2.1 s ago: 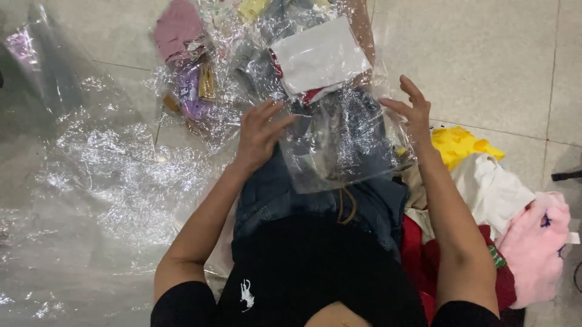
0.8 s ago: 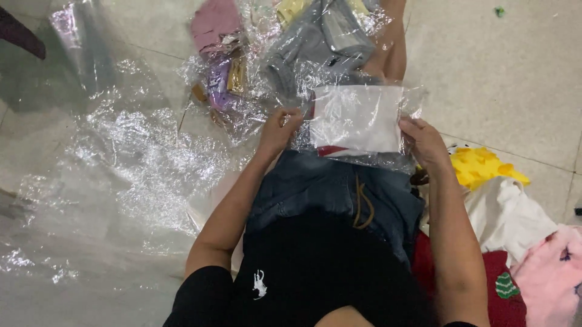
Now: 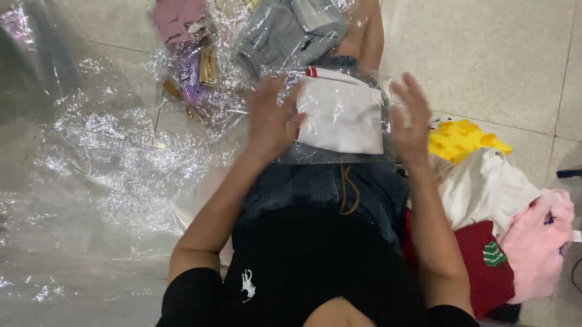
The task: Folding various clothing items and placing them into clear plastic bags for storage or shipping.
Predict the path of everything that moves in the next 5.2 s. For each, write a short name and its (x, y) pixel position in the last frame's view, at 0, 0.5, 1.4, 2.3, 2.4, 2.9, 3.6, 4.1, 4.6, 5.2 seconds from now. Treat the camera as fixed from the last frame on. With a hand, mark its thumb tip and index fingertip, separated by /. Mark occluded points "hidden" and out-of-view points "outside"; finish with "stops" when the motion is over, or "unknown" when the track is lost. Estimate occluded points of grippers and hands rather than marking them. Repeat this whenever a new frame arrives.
bagged white shirt with red trim: (338, 114) (339, 112) (293, 31) stops
plain white garment: (486, 189) (486, 189) (486, 189) (527, 163) (516, 143) (358, 143) (323, 130) (298, 130) (296, 131) (335, 121)
left hand: (304, 110)/(300, 83) (295, 127)/(290, 127) (300, 117)/(299, 103) (335, 124)/(343, 115) (346, 120)/(357, 110) (302, 95)/(329, 104) (262, 104)/(262, 93) (229, 103)/(230, 94) (231, 107)/(233, 92) (251, 98)/(254, 85)
right hand: (394, 106)/(392, 85) (385, 125)/(393, 119) (433, 132)/(445, 113) (558, 151)/(569, 144) (527, 138)/(542, 127) (377, 153)/(379, 127) (407, 129)/(413, 113) (403, 138)/(409, 116) (404, 130)/(402, 122) (423, 111)/(437, 97)

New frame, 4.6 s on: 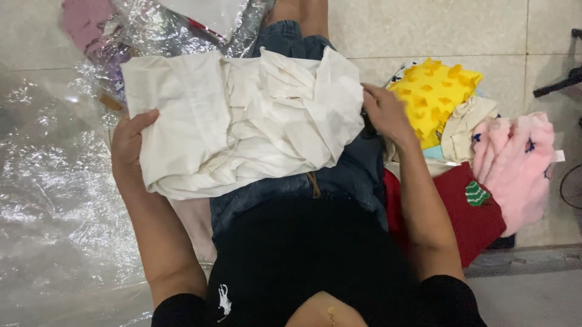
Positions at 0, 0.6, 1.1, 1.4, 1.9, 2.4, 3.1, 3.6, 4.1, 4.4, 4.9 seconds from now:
plain white garment: (241, 123) (271, 104) (281, 94) (276, 87) (264, 89) (267, 95) (292, 90) (268, 81) (250, 98) (248, 100) (256, 91)
left hand: (157, 115)/(156, 96) (173, 100)/(176, 84) (240, 79)/(243, 69) (236, 82)/(243, 80) (239, 78)/(237, 73) (233, 80)/(223, 69) (254, 114)/(252, 96) (242, 71)/(232, 55) (254, 92)/(229, 61) (153, 160)/(109, 160) (152, 194)/(153, 192)
right hand: (358, 92)/(356, 83) (366, 69)/(380, 48) (331, 55)/(318, 18) (234, 88)/(233, 54) (240, 161)/(222, 118) (312, 116)/(296, 90) (334, 100)/(341, 77) (264, 70)/(260, 45) (253, 76)/(257, 51) (259, 76)/(269, 58) (265, 71)/(279, 54)

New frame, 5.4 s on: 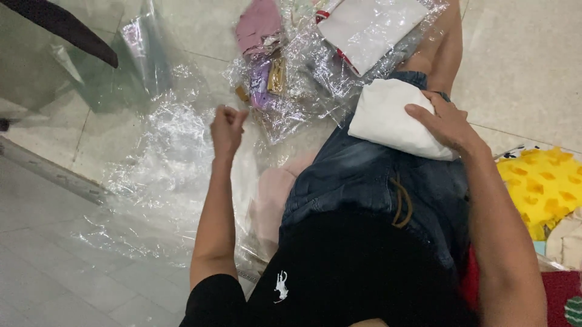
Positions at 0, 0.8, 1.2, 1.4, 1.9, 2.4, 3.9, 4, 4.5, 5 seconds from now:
plain white garment: (400, 118) (394, 134) (395, 137) (396, 137) (401, 134) (409, 134) (410, 133) (412, 135) (411, 134) (406, 133)
clear plastic bag: hidden hidden hidden hidden (204, 162) (203, 151) (196, 139) (190, 133) (187, 129) (159, 116)
left hand: (246, 110)/(238, 116) (250, 139)/(246, 142) (273, 166)/(247, 152) (259, 163)/(257, 161) (281, 153)/(265, 143) (280, 157)/(272, 154) (257, 146)/(252, 146) (235, 139)/(233, 141) (213, 134)/(211, 139) (110, 93)/(113, 98)
right hand: (410, 104)/(418, 93) (393, 126)/(403, 129) (401, 120)/(408, 125) (400, 121)/(408, 123) (408, 119)/(409, 119) (409, 119)/(420, 117) (410, 119)/(421, 113) (418, 124)/(418, 113) (417, 121)/(417, 112) (412, 123)/(415, 114)

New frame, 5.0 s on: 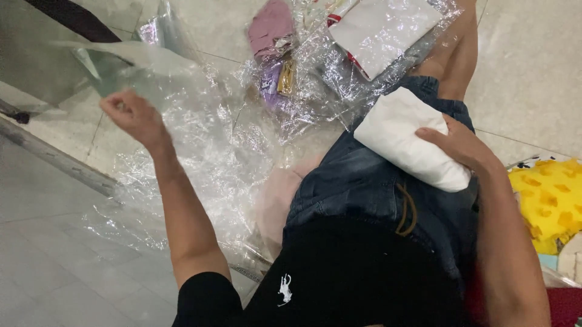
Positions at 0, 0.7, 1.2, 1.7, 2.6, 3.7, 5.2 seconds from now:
plain white garment: (411, 139) (536, 170) (471, 166) (460, 125) (493, 105) (437, 86) (441, 138)
clear plastic bag: (168, 114) (352, 74) (403, 74) (449, 94) (480, 113) (442, 147) (428, 165)
left hand: (123, 90)/(126, 95) (431, 68)/(444, 54) (458, 76)/(471, 73) (505, 155)/(506, 149) (441, 206)/(471, 194) (382, 184)/(404, 160) (346, 140)/(349, 136)
right hand: (417, 128)/(421, 119) (531, 197)/(535, 186) (486, 169)/(494, 154) (474, 146)/(470, 137) (484, 120)/(486, 115) (416, 137)/(446, 120) (521, 193)/(519, 195)

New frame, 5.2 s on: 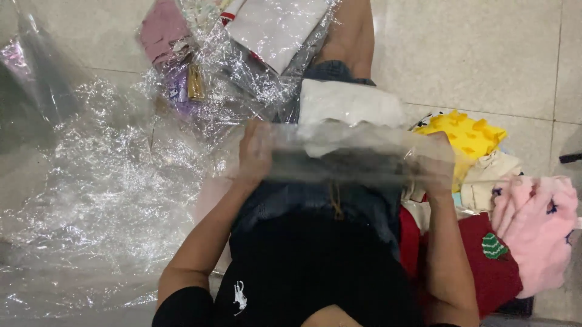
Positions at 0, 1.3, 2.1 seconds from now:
plain white garment: (350, 114) (347, 124) (378, 107)
clear plastic bag: (346, 141) (347, 124) (376, 104)
left hand: (265, 134)/(269, 129) (339, 110)/(335, 84) (342, 78)/(333, 32)
right hand: (422, 148)/(421, 149) (366, 92)/(361, 90) (418, 105)/(414, 96)

